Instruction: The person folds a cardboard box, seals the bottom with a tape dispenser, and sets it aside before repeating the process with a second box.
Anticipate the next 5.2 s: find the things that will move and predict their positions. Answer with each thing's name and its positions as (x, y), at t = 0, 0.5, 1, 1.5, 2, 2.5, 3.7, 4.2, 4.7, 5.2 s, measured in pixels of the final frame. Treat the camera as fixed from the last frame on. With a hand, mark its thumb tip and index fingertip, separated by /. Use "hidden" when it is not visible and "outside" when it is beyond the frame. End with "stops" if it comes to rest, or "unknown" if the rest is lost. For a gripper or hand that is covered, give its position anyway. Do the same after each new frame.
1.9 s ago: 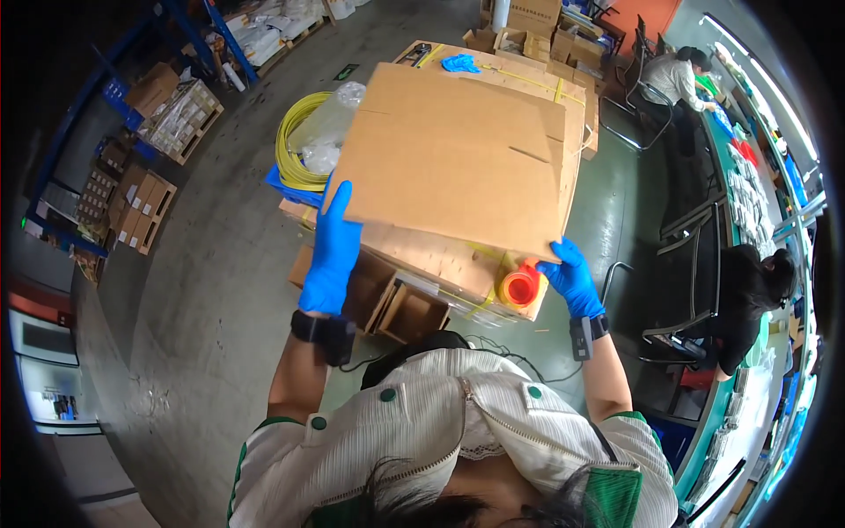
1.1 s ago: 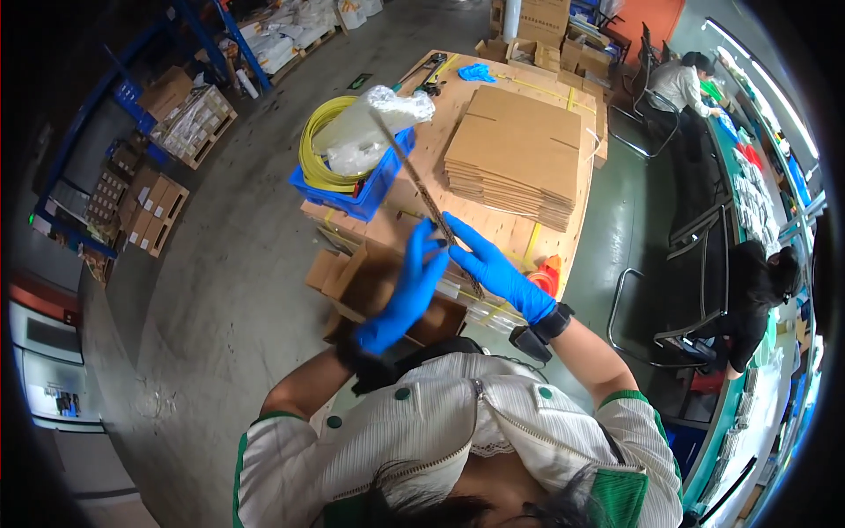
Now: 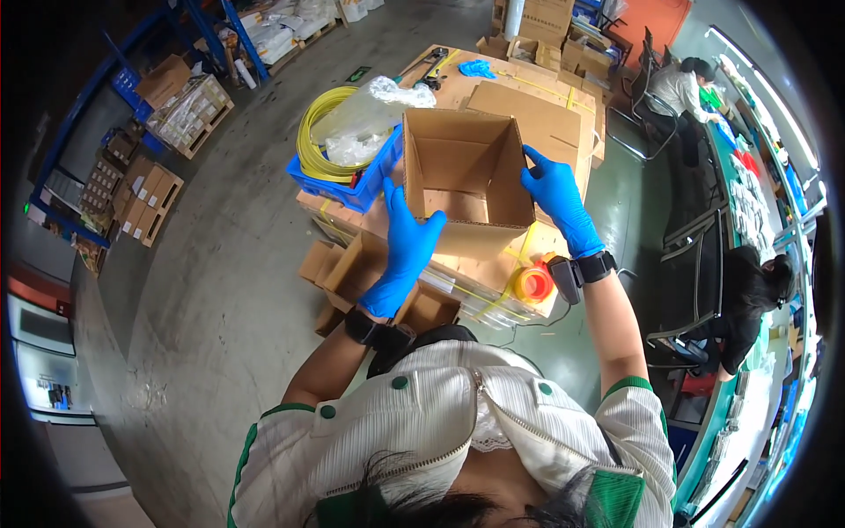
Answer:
brown cardboard box: (465, 181) (456, 212) (455, 237) (453, 197) (520, 241) (447, 196) (483, 223) (479, 222) stops
left hand: (438, 214)/(404, 181) (402, 258)/(382, 218) (399, 287)/(386, 253) (359, 185)/(365, 174) (443, 227)/(445, 198) (394, 188)/(386, 150) (465, 210)/(478, 181) (485, 237)/(500, 199) (487, 247)/(500, 210) (482, 237)/(500, 205)
right hand: (524, 170)/(523, 147) (524, 226)/(524, 194) (525, 259)/(531, 219) (505, 252)/(507, 243) (492, 254)/(496, 248) (461, 249)/(459, 229) (494, 262)/(496, 202) (489, 255)/(497, 192) (510, 241)/(513, 206) (500, 274)/(479, 263)

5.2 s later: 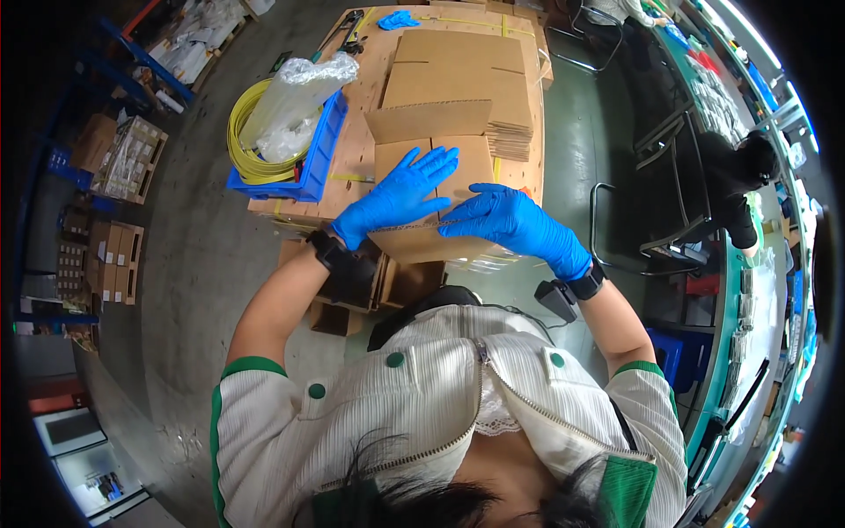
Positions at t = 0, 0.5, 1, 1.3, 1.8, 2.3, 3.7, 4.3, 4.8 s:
brown cardboard box: (432, 185) (436, 184) (435, 176) (424, 181) (436, 191) (432, 189) (450, 184) stops
orange tape dispenser: (519, 224) (519, 224) (519, 224) (519, 224) (519, 224) (519, 224) (519, 224) (519, 221) (548, 168)
left hand: (443, 195)/(453, 156) (422, 174)/(425, 145) (452, 245)/(442, 192) (447, 256)/(437, 205) (457, 233)/(444, 190) (396, 169)/(367, 142) (437, 181)/(425, 142) (451, 190)/(444, 146) (441, 184)/(439, 146)
right hand: (472, 234)/(445, 229) (454, 188)/(465, 136) (460, 174)/(486, 138) (455, 114)/(459, 72) (444, 186)/(429, 157) (452, 189)/(437, 157) (491, 159)/(497, 131) (526, 213)/(529, 202) (550, 173)/(554, 147)

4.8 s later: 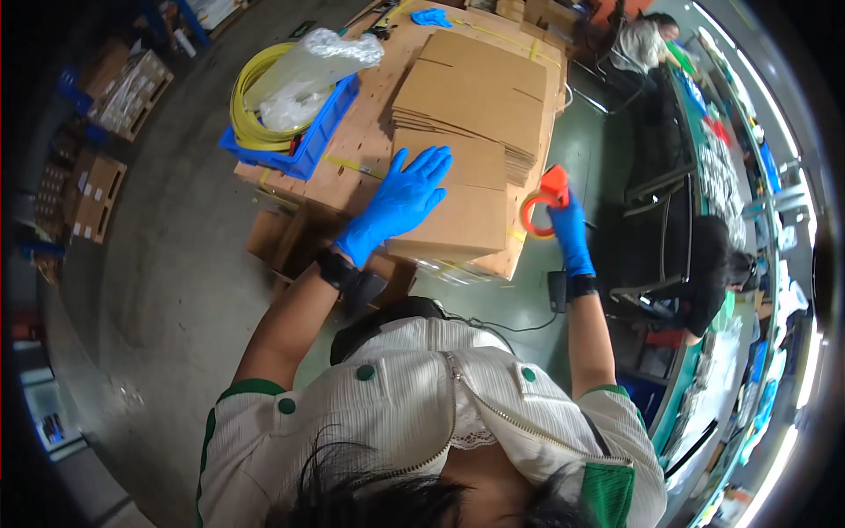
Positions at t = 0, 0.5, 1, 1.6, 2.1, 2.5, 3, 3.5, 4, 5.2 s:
brown cardboard box: (449, 194) (447, 206) (447, 206) (447, 206) (447, 206) (447, 206) (447, 206) (447, 206) (445, 202) (430, 208)
orange tape dispenser: (545, 201) (451, 159) (449, 161) (448, 161) (440, 164) (449, 166) (447, 170) (446, 166) (440, 170) (437, 170)
left hand: (440, 192)/(449, 154) (429, 168)/(426, 133) (408, 141)/(426, 144) (406, 141)/(425, 147) (399, 142)/(408, 145) (356, 142)/(366, 145) (341, 157)/(351, 159) (342, 157)/(351, 156) (399, 180)/(404, 181) (435, 191)/(415, 126)
right hand: (546, 206)/(557, 181) (460, 181)/(459, 123) (458, 181)/(455, 125) (459, 179)/(453, 124) (454, 184)/(438, 119) (464, 186)/(449, 123) (465, 183)/(434, 137) (463, 167)/(426, 135) (467, 177)/(428, 139) (466, 180)/(429, 141)

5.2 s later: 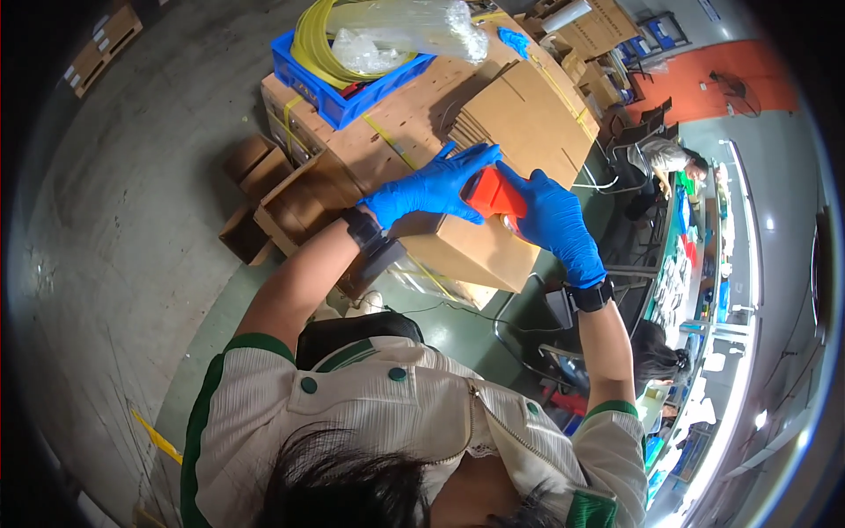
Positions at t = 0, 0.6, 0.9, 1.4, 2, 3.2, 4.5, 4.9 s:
brown cardboard box: (475, 227) (492, 220) (499, 221) (502, 219) (489, 217) (466, 203) (491, 227) (475, 206)
orange tape dispenser: (496, 197) (521, 218) (525, 222) (542, 245) (536, 248) (496, 249) (500, 274) (547, 301)
left hand: (480, 212)/(495, 145) (465, 213)/(493, 158) (462, 211)/(491, 159) (455, 208)/(481, 154) (448, 207)/(478, 152) (433, 198)/(474, 153) (532, 238)/(548, 221) (545, 168)/(538, 146)
right hand: (514, 218)/(503, 167) (539, 233)/(516, 192) (543, 240)/(524, 198) (547, 265)/(550, 224) (530, 265)/(545, 229) (488, 264)/(504, 235) (500, 279)/(496, 253) (532, 311)/(565, 288)

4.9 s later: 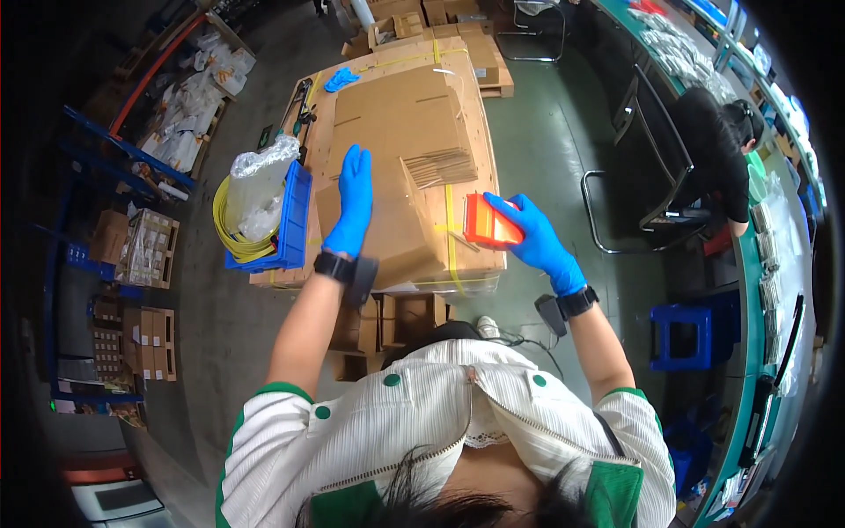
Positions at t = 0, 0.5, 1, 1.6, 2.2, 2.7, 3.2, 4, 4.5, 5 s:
orange tape dispenser: (491, 223) (467, 245) (446, 250) (448, 260) (459, 248) (477, 317) (466, 335) (459, 329) (446, 283) (514, 316)
left hand: (374, 155)/(364, 147) (432, 242)/(448, 238) (412, 259)/(423, 249) (406, 247)/(416, 242) (387, 150)/(399, 155) (403, 122)/(407, 130) (405, 118)/(412, 125) (408, 138)/(418, 144) (410, 169)/(420, 166) (335, 206)/(352, 163)
right hand: (496, 241)/(485, 198) (487, 257)/(461, 221) (468, 266)/(434, 228) (472, 271)/(434, 237) (466, 292)/(466, 233) (462, 360)/(485, 308) (454, 373)/(481, 322) (446, 362)/(469, 313) (438, 289)/(452, 278) (505, 315)/(516, 295)

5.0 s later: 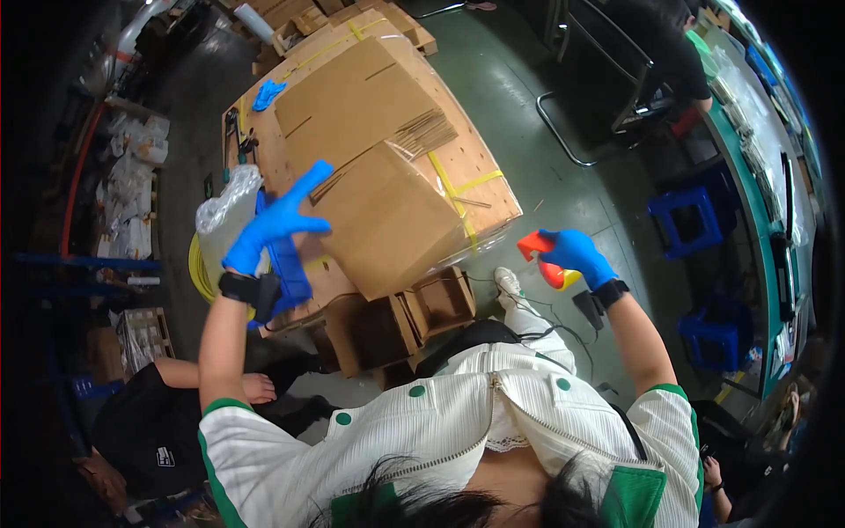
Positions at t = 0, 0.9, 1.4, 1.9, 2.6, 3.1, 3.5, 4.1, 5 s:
brown cardboard box: (389, 222) (389, 222) (389, 222) (389, 222) (389, 222) (389, 222) (389, 222) (389, 222) (380, 202)
orange tape dispenser: (548, 257) (502, 269) (454, 319) (445, 329) (545, 254) (559, 247) (553, 241) (549, 248) (485, 241)
left hand: (327, 219)/(326, 165) (415, 282)/(427, 258) (399, 322)/(416, 305) (391, 332)/(405, 316) (264, 263)/(275, 262) (273, 237)/(286, 235) (264, 236)/(278, 234) (265, 243)/(278, 239) (331, 239)/(343, 237)
right hand: (540, 260)/(540, 236) (527, 288)/(500, 251) (490, 325)/(443, 313) (481, 332)/(430, 326) (568, 277)/(542, 240) (584, 270)/(556, 234) (583, 263)/(547, 230) (580, 267)/(542, 234) (502, 249)/(469, 226)

